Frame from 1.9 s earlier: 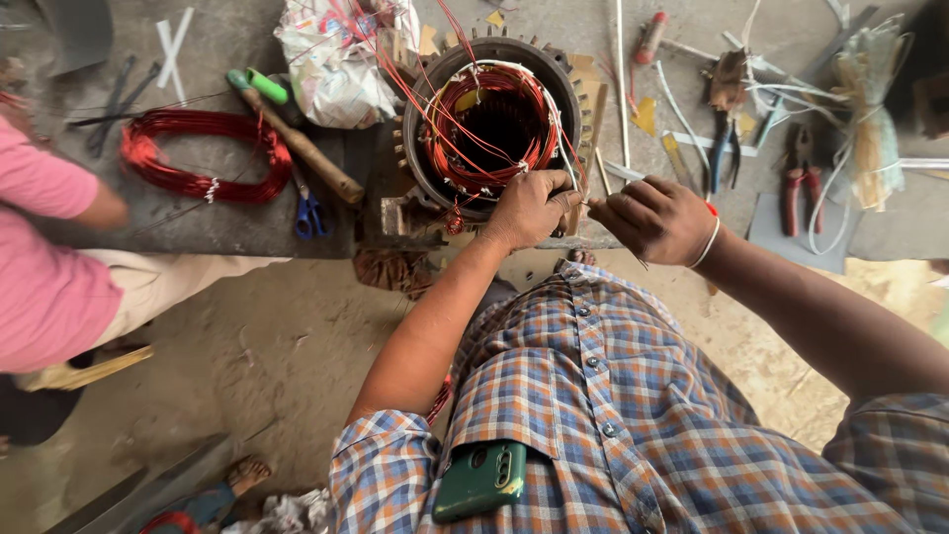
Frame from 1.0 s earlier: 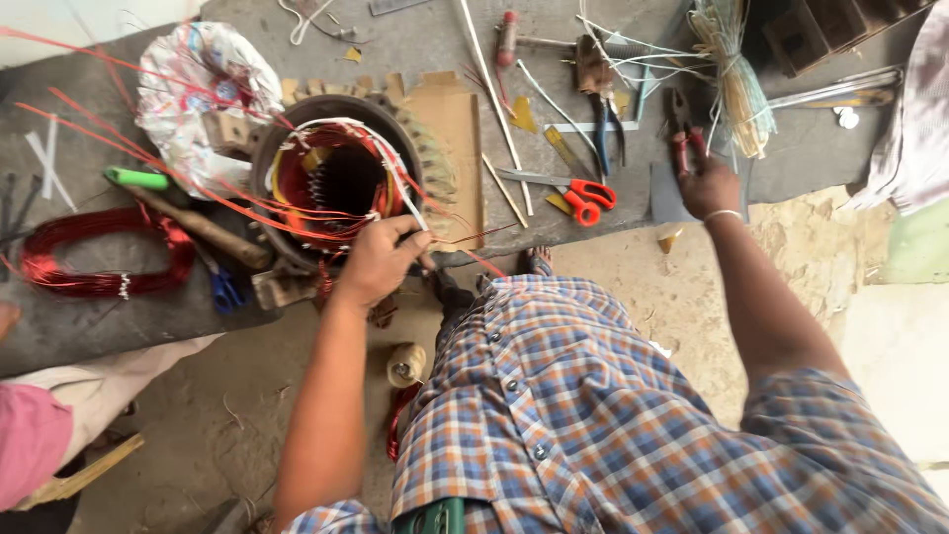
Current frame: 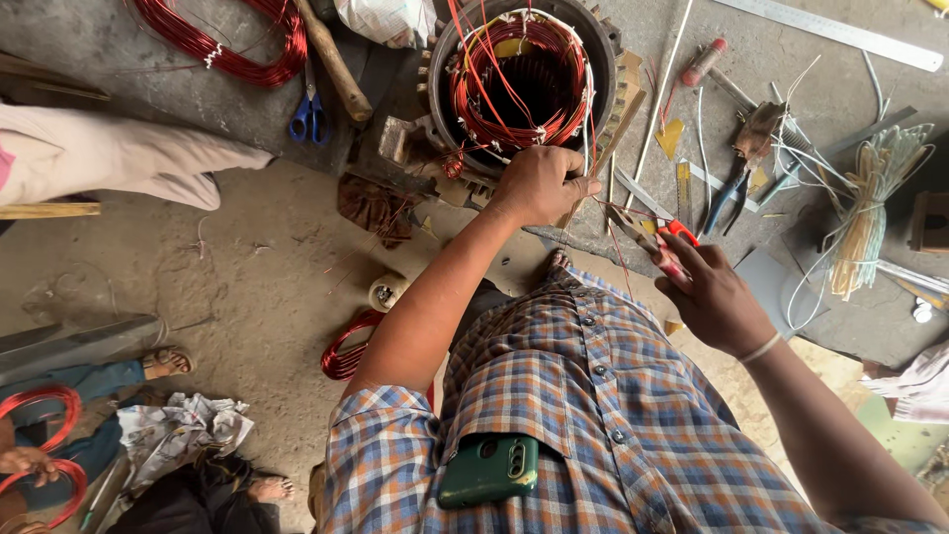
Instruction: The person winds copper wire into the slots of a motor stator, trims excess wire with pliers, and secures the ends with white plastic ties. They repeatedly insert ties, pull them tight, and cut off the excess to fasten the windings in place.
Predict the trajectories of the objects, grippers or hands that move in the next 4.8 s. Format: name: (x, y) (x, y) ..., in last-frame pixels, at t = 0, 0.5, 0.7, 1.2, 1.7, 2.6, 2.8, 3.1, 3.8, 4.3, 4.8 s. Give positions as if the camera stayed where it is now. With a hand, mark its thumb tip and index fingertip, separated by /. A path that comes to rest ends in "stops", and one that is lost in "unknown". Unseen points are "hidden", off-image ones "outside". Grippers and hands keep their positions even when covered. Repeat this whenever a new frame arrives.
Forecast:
red-handled pliers: (652, 246) (650, 238) (647, 239) (641, 242) (688, 284) (641, 242) (633, 247) (648, 292) (658, 256) (636, 260) (628, 262)
right hand: (659, 285)/(666, 233) (654, 266)/(668, 221) (650, 267)/(666, 218) (652, 267)/(664, 231) (693, 312)/(713, 261) (661, 271)/(672, 231) (644, 284)/(649, 242) (648, 324)/(648, 288) (682, 275)/(689, 248) (637, 297)/(646, 279) (618, 281)/(649, 243)

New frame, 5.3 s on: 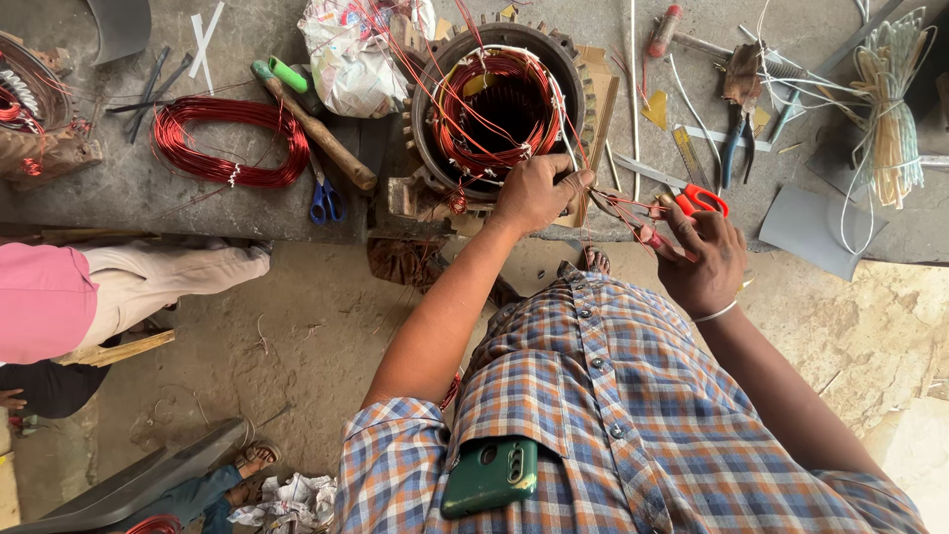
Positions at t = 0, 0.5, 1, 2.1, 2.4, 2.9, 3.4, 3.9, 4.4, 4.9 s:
red-handled pliers: (647, 223) (650, 252) (661, 232) (676, 237) (652, 237) (647, 225) (676, 271) (620, 262) (597, 251) (609, 236)
left hand: (594, 174)/(566, 195) (595, 177)/(571, 194) (599, 179)/(578, 194) (592, 182)/(563, 201) (594, 184)/(566, 198) (589, 180)/(570, 194) (565, 190)/(557, 156) (582, 198)/(592, 182) (588, 196)/(595, 180) (592, 199)/(599, 181)
right hand: (655, 239)/(664, 198) (674, 280)/(648, 264) (653, 254)/(690, 211) (700, 265)/(681, 252) (644, 255)/(671, 213) (654, 244)/(666, 208) (695, 301)/(685, 283) (623, 294)/(625, 251) (574, 278)/(576, 258) (582, 257)/(596, 242)

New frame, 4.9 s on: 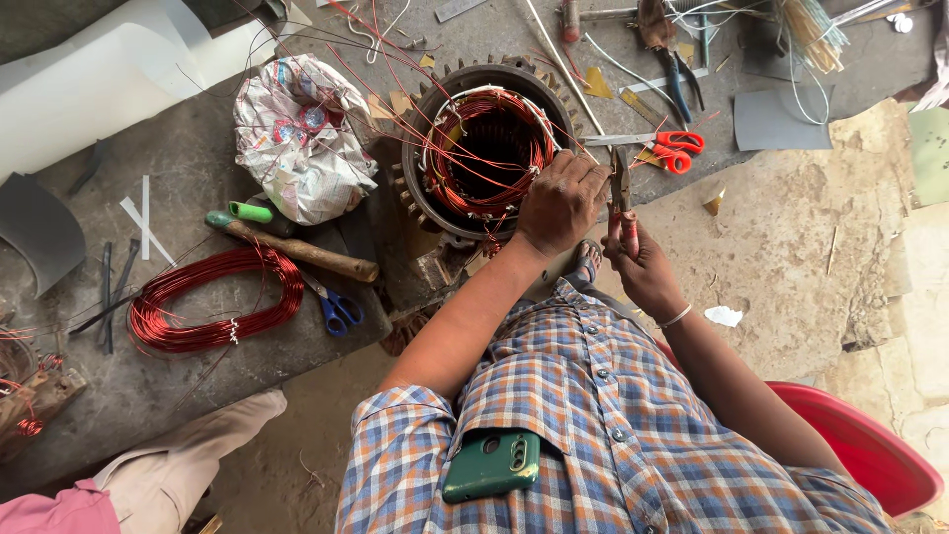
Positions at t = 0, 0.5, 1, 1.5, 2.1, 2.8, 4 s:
red-handled pliers: (621, 212) (617, 214) (626, 243) (652, 234) (773, 176) (716, 139) (649, 180)
white-sleeved copper lead wire pair: (590, 160) (587, 161) (589, 179) (589, 179) (589, 179) (582, 176) (582, 175)
copper wire offcuts: hidden (641, 163) (644, 122) (643, 107) (589, 55) stops
left hand: (606, 187)/(605, 169) (605, 170)/(608, 131) (652, 169)/(646, 160) (657, 126)/(648, 112) (635, 70)/(629, 88) (554, 172)/(545, 175) (582, 179)/(580, 186)
right hand: (609, 243)/(610, 223) (608, 228)/(597, 232) (597, 229)/(598, 243) (648, 256)/(644, 238) (759, 186)/(750, 206) (739, 160)/(723, 155) (677, 194)/(649, 161)

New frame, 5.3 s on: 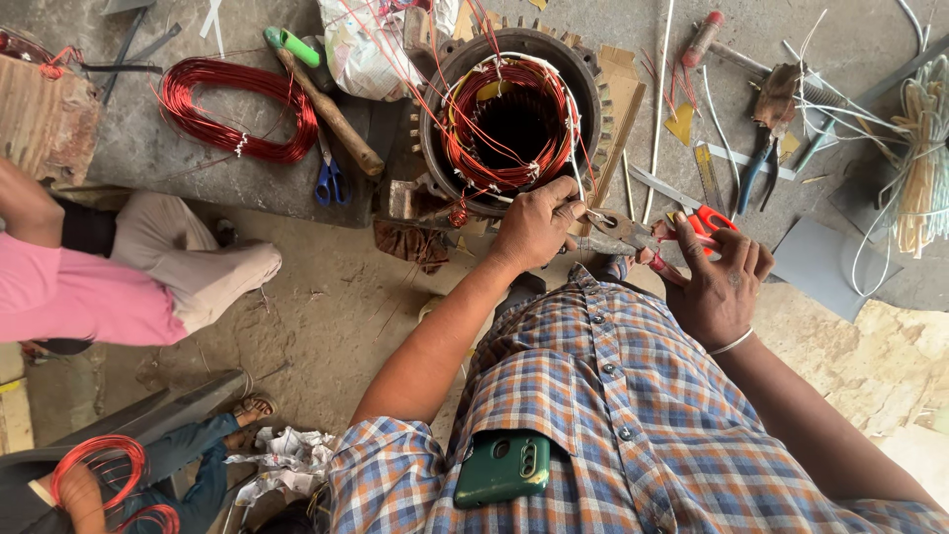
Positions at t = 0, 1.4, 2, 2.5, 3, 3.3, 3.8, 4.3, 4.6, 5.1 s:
red-handled pliers: (647, 240) (647, 243) (646, 241) (647, 236) (644, 243) (641, 245) (644, 239) (644, 258) (671, 252) (651, 243)
right hand: (654, 267)/(677, 220) (663, 266)/(685, 221) (669, 265)/(682, 220) (664, 257)/(680, 215) (666, 277)/(649, 251) (663, 283)/(650, 242) (650, 263)/(673, 217) (675, 280)/(648, 289) (690, 286)/(676, 254) (660, 266)/(675, 225)

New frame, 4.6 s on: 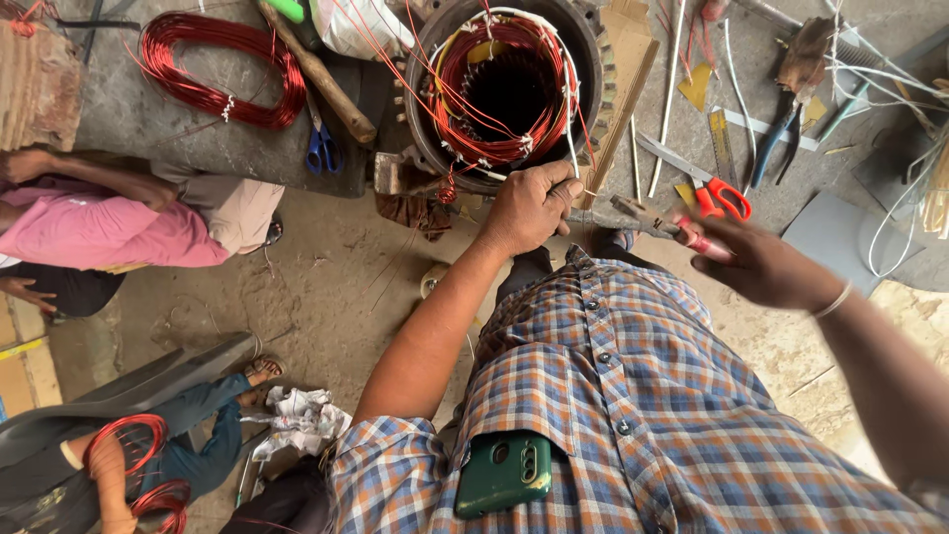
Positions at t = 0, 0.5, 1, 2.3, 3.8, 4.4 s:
red-handled pliers: (675, 230) (653, 220) (653, 239) (661, 238) (707, 213) (679, 226)
right hand: (692, 266)/(680, 231) (662, 245)/(680, 203) (681, 267)/(640, 249) (688, 266)/(652, 264) (723, 259)/(723, 227) (690, 248)/(706, 213)

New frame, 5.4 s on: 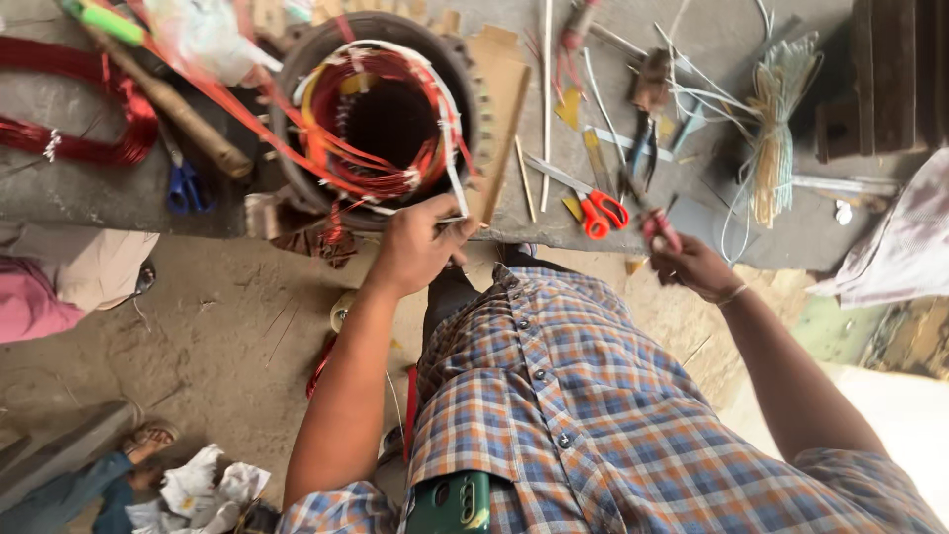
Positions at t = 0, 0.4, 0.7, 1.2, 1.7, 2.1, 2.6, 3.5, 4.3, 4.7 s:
red-handled pliers: (652, 220) (686, 190) (689, 197) stops
orange-handled scissors: (586, 194) (586, 194) (587, 196) (721, 270) (638, 258) (584, 232) (603, 210) hidden hidden hidden
thin white sleeving length: (603, 113) (603, 113) (603, 113) (609, 117) (601, 127) (602, 132) (590, 123) stops
short white sleeve piece: hidden hidden hidden hidden hidden hidden (545, 203) (519, 219) (507, 217) (507, 217)
left hand: (477, 221)/(471, 208) (499, 250)/(489, 248) (553, 248)/(550, 241) (627, 205)/(609, 199) (582, 190)/(581, 183) (558, 198)/(530, 179) (559, 204)/(559, 196) (483, 224)/(476, 193) (477, 221)/(493, 204) (478, 223)/(491, 207)
right hand: (650, 245)/(644, 252) (645, 212)/(650, 205) (591, 226)/(599, 212) (712, 300)/(703, 284) (650, 289)/(629, 274) (596, 254)/(576, 245) (602, 220)/(613, 206) (534, 233)/(529, 226) (516, 222)/(515, 213) (514, 221)/(513, 211)

